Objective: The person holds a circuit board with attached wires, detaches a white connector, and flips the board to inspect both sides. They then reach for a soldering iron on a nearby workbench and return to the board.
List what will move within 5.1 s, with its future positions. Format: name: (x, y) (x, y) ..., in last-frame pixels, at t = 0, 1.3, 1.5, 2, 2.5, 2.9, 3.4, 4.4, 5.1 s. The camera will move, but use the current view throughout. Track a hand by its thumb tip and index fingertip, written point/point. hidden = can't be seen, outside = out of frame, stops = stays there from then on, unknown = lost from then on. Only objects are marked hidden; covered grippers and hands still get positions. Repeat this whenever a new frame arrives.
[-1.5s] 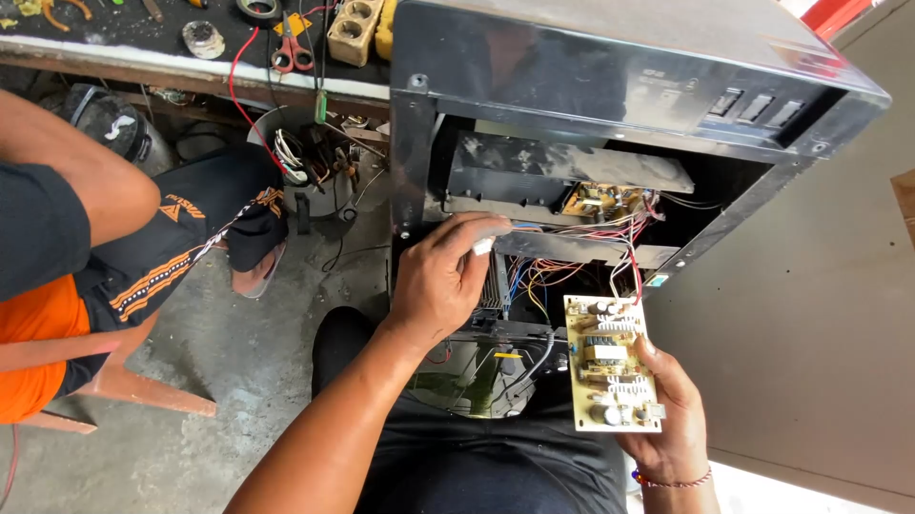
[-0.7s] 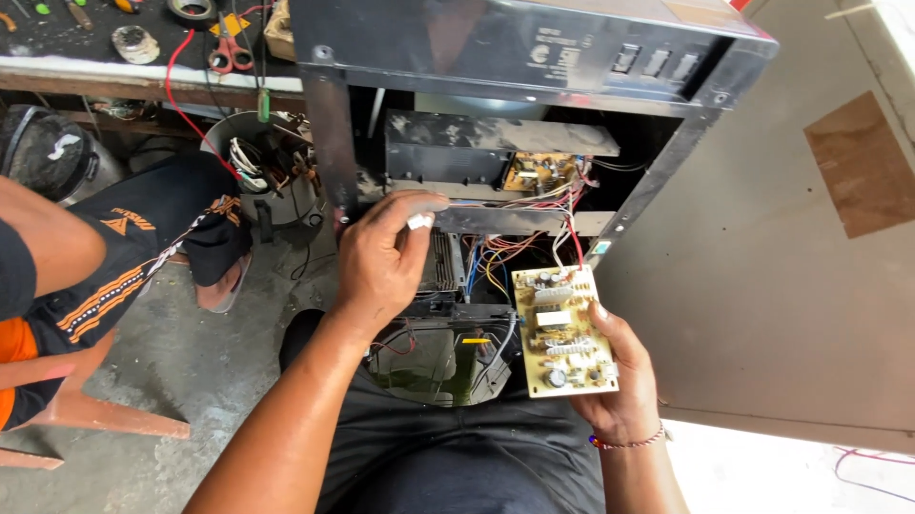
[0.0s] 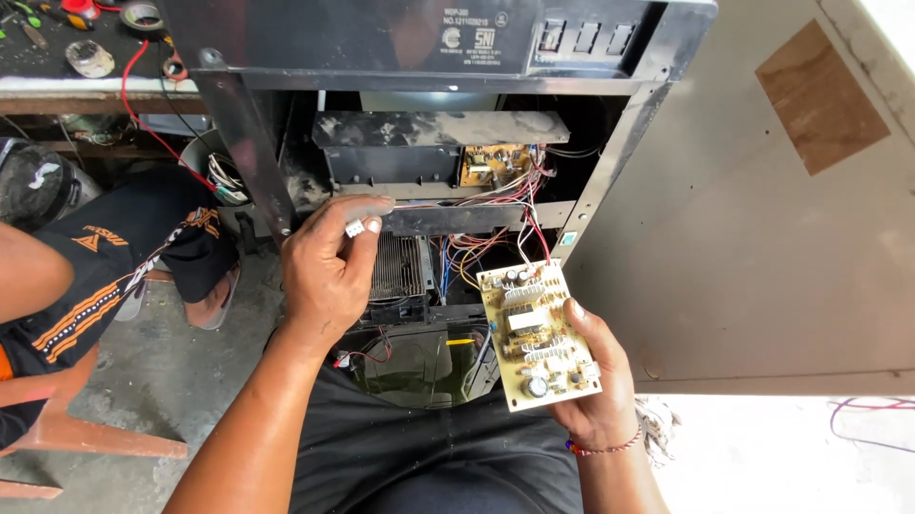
yellow circuit board: (536, 334) (533, 344) (531, 344) (536, 335) (490, 329) (494, 332) (493, 334) (527, 337) (558, 334)
left hand: (369, 218)/(385, 206) (373, 217)/(383, 210) (375, 217)/(383, 212) (383, 225)/(385, 210) (383, 231)/(381, 216) (381, 227)/(382, 216) (385, 227)/(386, 215) (386, 237)/(388, 215) (370, 216)/(374, 196)
right hand: (571, 306)/(532, 294) (563, 312)/(523, 292) (559, 311)/(519, 290) (564, 305)/(525, 283) (513, 319)/(493, 296) (517, 321)/(496, 299) (517, 320)/(493, 293) (553, 316)/(517, 297) (588, 308)/(547, 286)

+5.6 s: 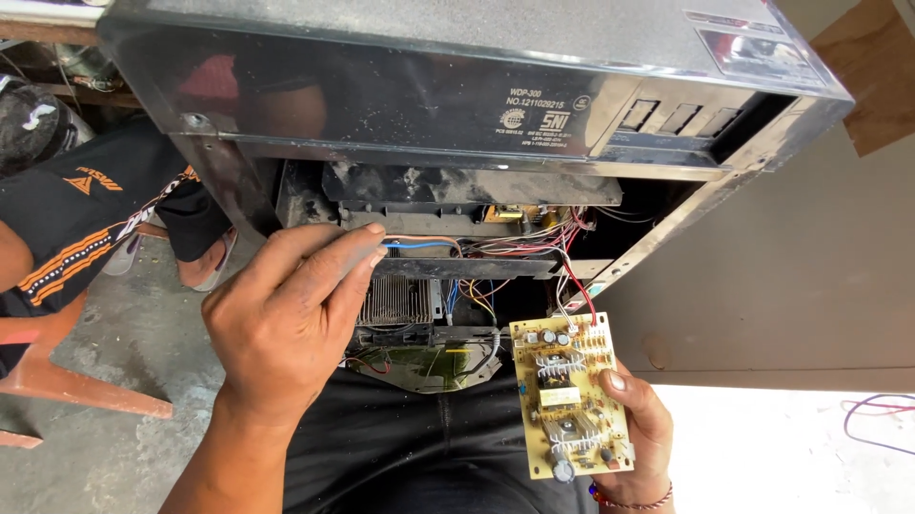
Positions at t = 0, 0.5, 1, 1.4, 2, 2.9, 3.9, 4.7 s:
yellow circuit board: (569, 395) (557, 393) (549, 395) (579, 391) (542, 400) (497, 369) (483, 345) (483, 344)
white connector with blue and orange wires: (343, 285) (329, 290) (254, 368) (283, 357) (395, 403) (429, 400) (426, 392) (432, 387)
left hand: (375, 245)/(374, 229) (367, 282)/(339, 266) (298, 345)/(259, 339) (311, 347)/(279, 335) (384, 410)/(394, 392) (415, 395)/(433, 390) (411, 390)/(430, 369) (414, 386)/(435, 368)
right hand: (607, 377)/(564, 339) (596, 382)/(553, 338) (583, 387)/(538, 344) (622, 375)/(576, 337) (578, 388)/(534, 352) (528, 375)/(514, 328) (492, 384)/(482, 343) (489, 379)/(482, 340)

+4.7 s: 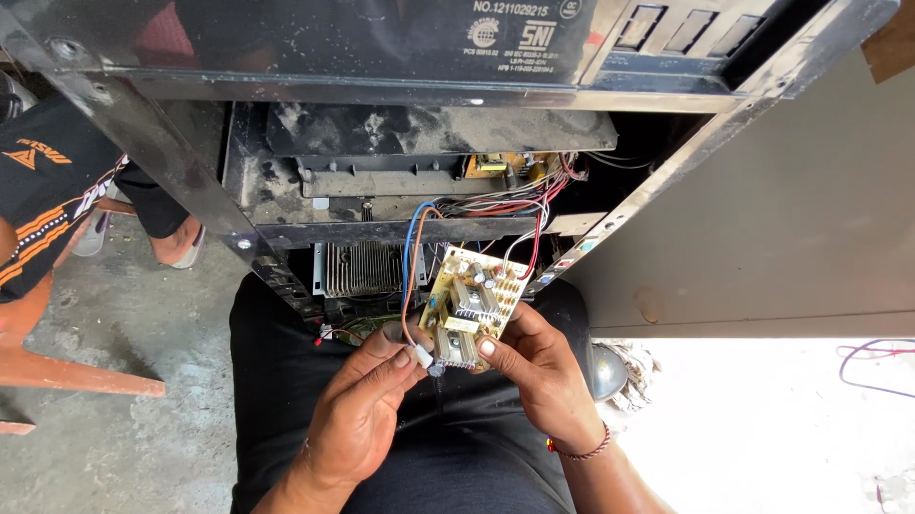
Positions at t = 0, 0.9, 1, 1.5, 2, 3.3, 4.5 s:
white connector with blue and orange wires: (422, 356) (369, 350) (368, 351) (392, 355) (393, 356) (403, 358) (417, 356)
left hand: (403, 356)/(424, 335) (344, 344)/(426, 333) (343, 343)/(416, 325) (369, 365)/(390, 329) (368, 366)/(397, 333) (379, 364)/(417, 337) (395, 362)/(427, 327)
right hand: (481, 345)/(472, 304) (486, 348)/(475, 311) (485, 355)/(476, 311) (493, 369)/(478, 315) (495, 372)/(478, 317) (492, 361)/(474, 313) (475, 376)/(475, 302)

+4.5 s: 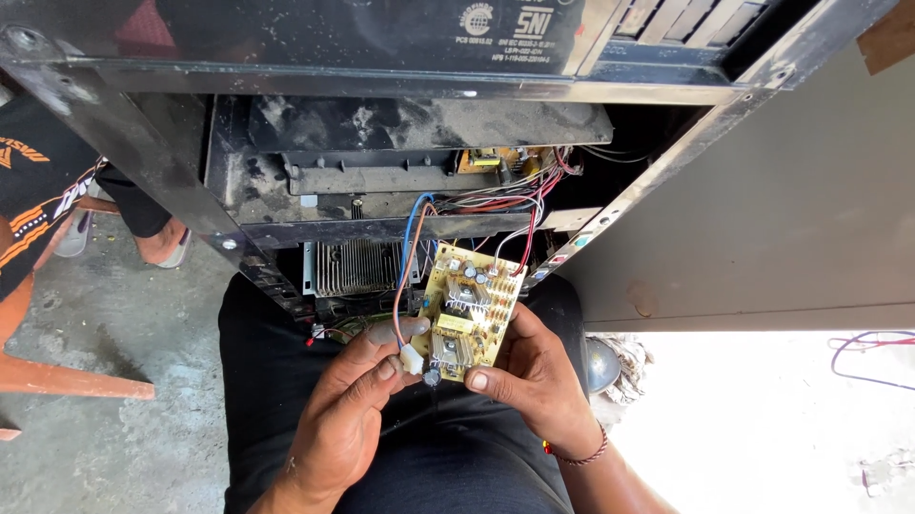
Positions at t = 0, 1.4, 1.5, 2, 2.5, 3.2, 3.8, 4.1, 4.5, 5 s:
yellow circuit board: (466, 313) (466, 310) (467, 309) (468, 305) (478, 305) (479, 311) (476, 305) (483, 287) stops
white connector with blue and orange wires: (410, 358) (292, 305) stops
left hand: (389, 364)/(420, 327) (432, 365)/(431, 301) (432, 364)/(430, 300) (437, 365)/(435, 301) (449, 370)/(441, 308) (445, 368)/(451, 331) (484, 347)/(439, 260) (470, 303)/(468, 253) (476, 297)/(476, 258) (479, 296)/(473, 262)
right hand: (470, 377)/(469, 301) (477, 363)/(482, 281) (475, 363)/(482, 281) (482, 358)/(484, 287) (490, 339)/(495, 273) (488, 342)/(492, 277) (482, 342)/(492, 285) (481, 328)/(507, 278) (487, 326)/(516, 276) (490, 326)/(515, 278)

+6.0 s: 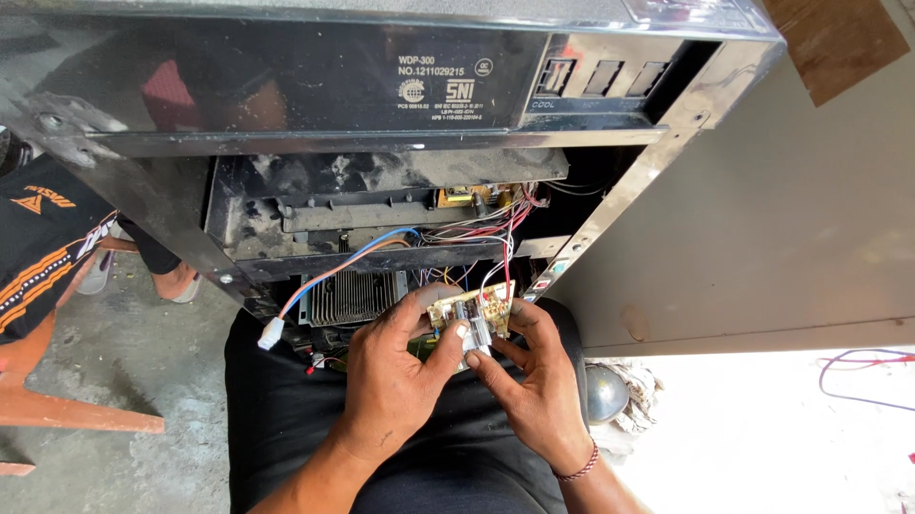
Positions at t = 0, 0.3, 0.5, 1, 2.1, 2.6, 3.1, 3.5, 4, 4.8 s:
yellow circuit board: (470, 317) (470, 317) (470, 318) (469, 319) (474, 335) (472, 328) (472, 315) stops
left hand: (454, 326)/(455, 292) (459, 326)/(456, 293) (455, 325)/(457, 292) (455, 326)/(455, 295) (435, 314)/(447, 277) (440, 315)/(444, 277) (444, 314)/(445, 281) (443, 312)/(446, 282) (441, 309)/(447, 279) (442, 310)/(446, 275)
right hand: (474, 354)/(500, 305) (474, 355)/(501, 305) (474, 358)/(501, 305) (475, 359)/(502, 305) (478, 385)/(506, 321) (477, 378)/(505, 316) (482, 356)/(511, 290) stops

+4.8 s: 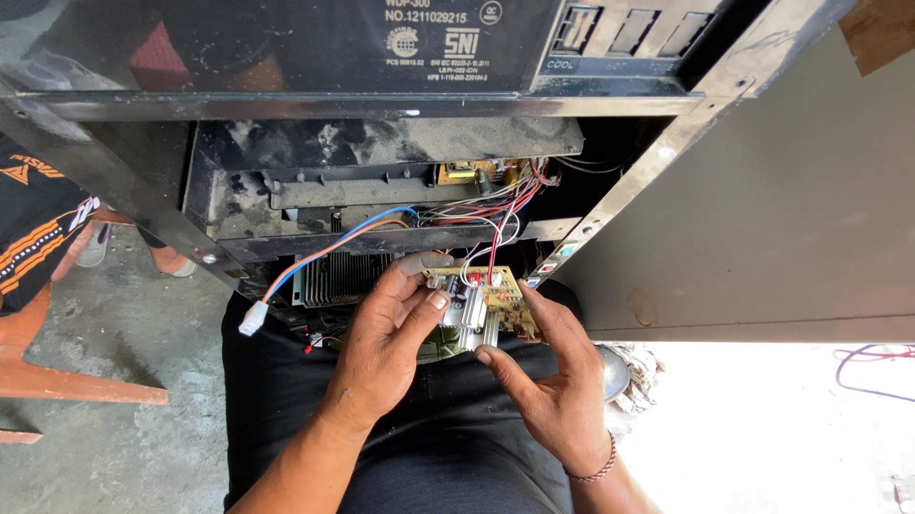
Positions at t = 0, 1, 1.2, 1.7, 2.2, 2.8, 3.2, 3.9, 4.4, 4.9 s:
yellow circuit board: (479, 303) (475, 346) (478, 342) (490, 331) (476, 312) (481, 294) (482, 292) (486, 294) (484, 296) (488, 306)
left hand: (442, 298)/(447, 260) (447, 356)/(458, 305) (452, 352)/(470, 311) (468, 357)/(478, 323) (430, 330)/(442, 313) (459, 313)/(451, 275) stops
right hand: (482, 350)/(520, 282) (511, 377)/(504, 302) (490, 369)/(491, 293) (487, 362)/(484, 291) (499, 328)/(519, 273) (500, 321)/(527, 272) (504, 320)/(528, 276) (506, 326)/(531, 283) (501, 327)/(525, 283) (512, 326)/(528, 293)

